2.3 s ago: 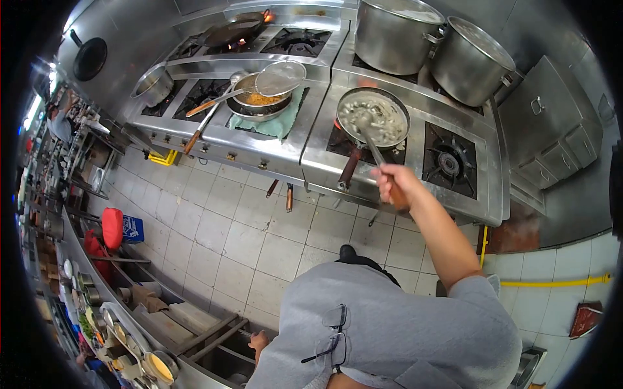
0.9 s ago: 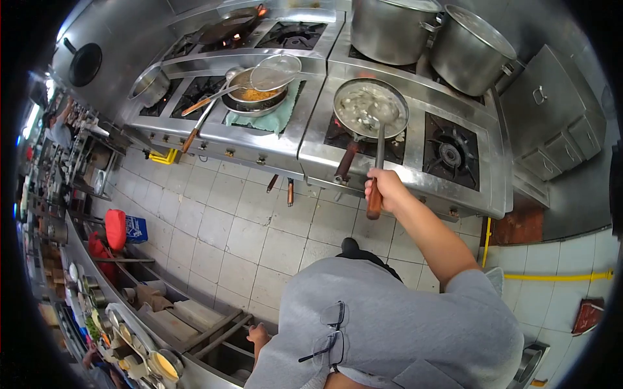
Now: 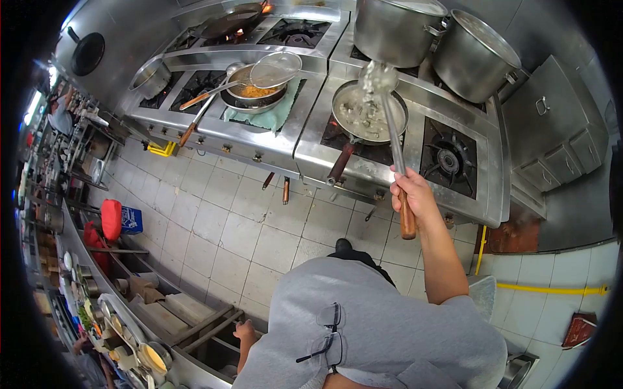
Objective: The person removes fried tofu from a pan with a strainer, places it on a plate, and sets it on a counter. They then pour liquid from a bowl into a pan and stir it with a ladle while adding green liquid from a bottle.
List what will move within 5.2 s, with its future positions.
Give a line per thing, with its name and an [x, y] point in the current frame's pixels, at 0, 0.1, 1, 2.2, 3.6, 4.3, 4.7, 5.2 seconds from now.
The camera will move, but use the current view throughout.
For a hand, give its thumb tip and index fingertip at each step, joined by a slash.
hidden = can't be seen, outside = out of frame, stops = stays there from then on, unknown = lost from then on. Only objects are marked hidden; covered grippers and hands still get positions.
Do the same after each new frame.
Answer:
metal ladle with wooden handle: [396, 148] [403, 136] [409, 128] [423, 125] [386, 145] [421, 210] [492, 317] [505, 288]
left hand: [251, 321]/[243, 322] [248, 319]/[246, 324] [262, 323]/[253, 324] [267, 306]/[257, 309] [255, 330]/[248, 328] [237, 317]/[232, 309] [234, 268]/[229, 261] [279, 300]/[272, 289]
right hand: [397, 174]/[391, 169] [399, 167]/[395, 159] [426, 172]/[429, 154] [426, 171]/[428, 156] [396, 152]/[391, 158] [422, 224]/[412, 219] [482, 329]/[480, 314] [487, 309]/[484, 296]

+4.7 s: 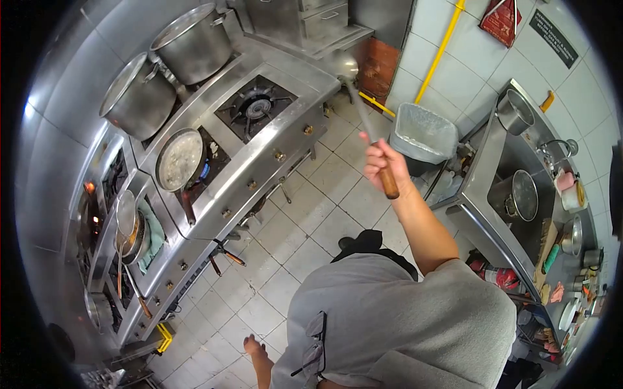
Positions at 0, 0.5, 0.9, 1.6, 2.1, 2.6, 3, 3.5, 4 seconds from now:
metal ladle with wooden handle: [367, 124] [353, 99] [226, 153] [208, 178] [208, 178] [208, 178] [205, 152] [193, 163] [184, 179]
squeeze bottle of green sauce: outside outside outside outside outside outside [142, 280] [144, 214] [136, 214]
left hand: [253, 334]/[248, 336] [302, 315]/[292, 315] [338, 338]/[332, 344] outside outside outside [135, 274]/[130, 280] [148, 202]/[143, 194] [143, 201]/[140, 197]
right hand: [382, 139]/[362, 137] [370, 126]/[355, 126] [248, 155]/[231, 148] outside outside [210, 179]/[200, 159] [232, 153]/[223, 142] [204, 176]/[207, 175] [180, 185]/[184, 189]

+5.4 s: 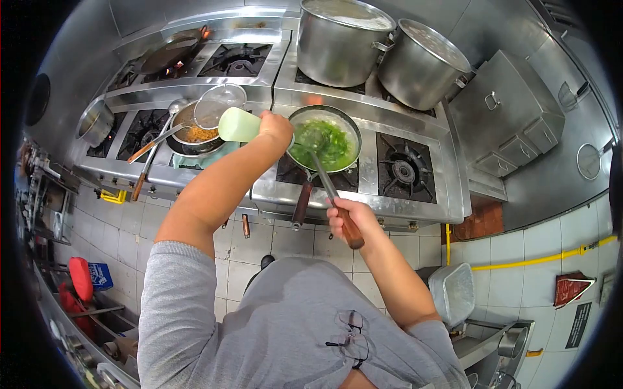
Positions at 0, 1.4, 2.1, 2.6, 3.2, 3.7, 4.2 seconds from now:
metal ladle with wooden handle: [329, 187] [338, 189] [342, 184] [350, 198] [359, 187] [359, 181] [363, 197]
squeeze bottle of green sauce: [253, 128] [257, 126] [257, 130] [254, 132] [293, 148] [283, 177] [285, 194]
left hand: [281, 138]/[282, 134] [286, 136]/[286, 132] [287, 140]/[287, 136] [285, 140]/[286, 136] [302, 152]/[297, 137] [297, 163]/[288, 143] [306, 177]/[293, 180]
right hand: [337, 199]/[332, 204] [334, 208]/[334, 211] [339, 208]/[340, 209] [350, 219]/[350, 221] [372, 211]/[370, 213] [367, 212]/[366, 212] [369, 226]/[370, 222]

